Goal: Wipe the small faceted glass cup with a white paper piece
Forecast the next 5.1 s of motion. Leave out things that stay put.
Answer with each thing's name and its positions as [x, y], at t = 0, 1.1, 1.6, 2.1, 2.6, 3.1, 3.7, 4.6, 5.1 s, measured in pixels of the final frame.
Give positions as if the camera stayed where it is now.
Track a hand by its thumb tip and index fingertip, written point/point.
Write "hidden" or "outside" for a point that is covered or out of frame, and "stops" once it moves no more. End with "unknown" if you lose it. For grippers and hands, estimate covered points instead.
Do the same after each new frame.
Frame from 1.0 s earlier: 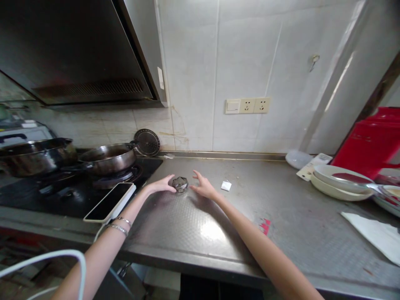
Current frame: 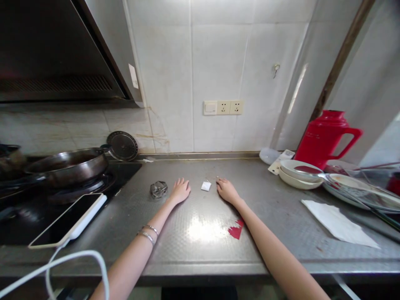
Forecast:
small faceted glass cup: [159, 189] [159, 189] [159, 189] [159, 189] [159, 189] [159, 189] [158, 188] [158, 188] [181, 179]
small white paper piece: [206, 186] [206, 186] [201, 182] [190, 193] [158, 196] [162, 196] [160, 196] [161, 195] [183, 187]
left hand: [189, 186]/[188, 182] [189, 187]/[189, 182] [199, 191]/[200, 176] [185, 195]/[182, 199] [152, 196]/[150, 197] [162, 201]/[151, 183] [159, 199]/[158, 187] [158, 198]/[160, 188] [181, 190]/[182, 179]
right hand: [218, 185]/[215, 185] [205, 189]/[204, 180] [202, 184]/[202, 173] [193, 192]/[192, 189] [166, 194]/[165, 193] [167, 194]/[167, 188] [161, 200]/[161, 184] [161, 198]/[160, 184] [186, 189]/[184, 176]

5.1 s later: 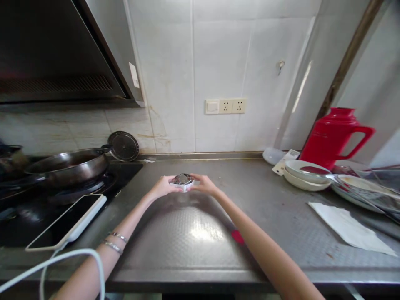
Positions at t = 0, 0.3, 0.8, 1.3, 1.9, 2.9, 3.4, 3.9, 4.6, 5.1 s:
small faceted glass cup: [182, 180] [210, 182] [214, 188] [213, 189] [213, 189] [213, 191] [214, 194] [214, 194] [214, 194] [211, 192]
small white paper piece: [184, 187] [211, 189] [215, 195] [215, 196] [215, 197] [216, 197] [216, 189] [219, 182] [218, 181] [212, 191]
left hand: [182, 192]/[183, 180] [210, 194]/[209, 182] [214, 199]/[212, 185] [214, 200]/[212, 184] [213, 201]/[210, 184] [213, 202]/[211, 185] [212, 190]/[206, 174] [218, 184]/[216, 178] [215, 183]/[214, 180] [217, 205]/[208, 180]
right hand: [187, 190]/[185, 177] [215, 192]/[212, 178] [219, 197]/[216, 182] [219, 200]/[216, 183] [218, 201]/[215, 184] [220, 200]/[217, 187] [224, 191]/[225, 192] [224, 186]/[224, 185] [221, 182]/[221, 181] [219, 191]/[215, 196]

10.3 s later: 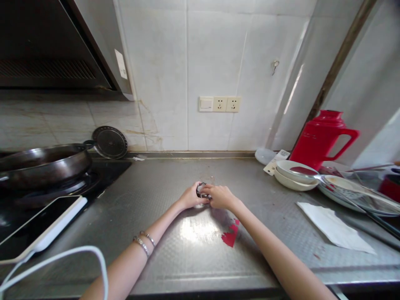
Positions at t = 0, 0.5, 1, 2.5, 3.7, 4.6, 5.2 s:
small faceted glass cup: [204, 191] [204, 191] [202, 191] [197, 184] [199, 185] [201, 183] [201, 182]
small white paper piece: [202, 189] [202, 191] [202, 191] [197, 188] [201, 189] [202, 188] [199, 182]
left hand: [210, 202]/[205, 185] [210, 203]/[205, 185] [194, 177]/[196, 177] [196, 173]/[201, 176] [198, 173]/[204, 177] [195, 171]/[204, 175] [196, 170]/[202, 175]
right hand: [211, 201]/[199, 194] [208, 202]/[207, 200] [209, 199]/[206, 197] [207, 195]/[199, 191] [209, 191]/[203, 191] [212, 192]/[206, 194] [201, 196]/[199, 189]

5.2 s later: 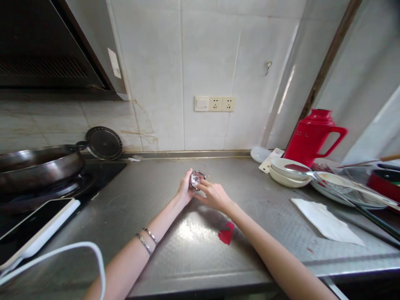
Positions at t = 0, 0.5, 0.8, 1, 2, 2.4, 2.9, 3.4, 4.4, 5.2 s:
right hand: [197, 195]/[195, 189] [205, 192]/[200, 192] [205, 191]/[203, 193] [205, 191]/[200, 190] [207, 190]/[203, 192] [196, 192]/[196, 189] [207, 191]/[202, 192] [199, 194]/[196, 190] [206, 191]/[201, 192] [205, 189]/[200, 189]

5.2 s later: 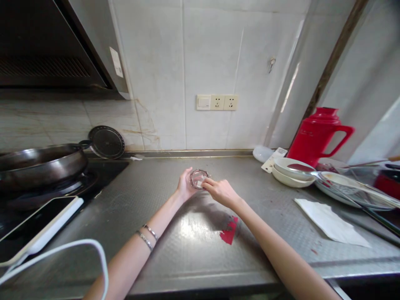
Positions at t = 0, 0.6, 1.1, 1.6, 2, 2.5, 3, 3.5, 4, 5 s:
right hand: [207, 188]/[202, 188] [199, 193]/[195, 187] [206, 189]/[199, 186] [207, 189]/[203, 191] [194, 191]/[191, 189] [207, 192]/[200, 193] [197, 193]/[193, 190] [204, 193]/[199, 193] stops

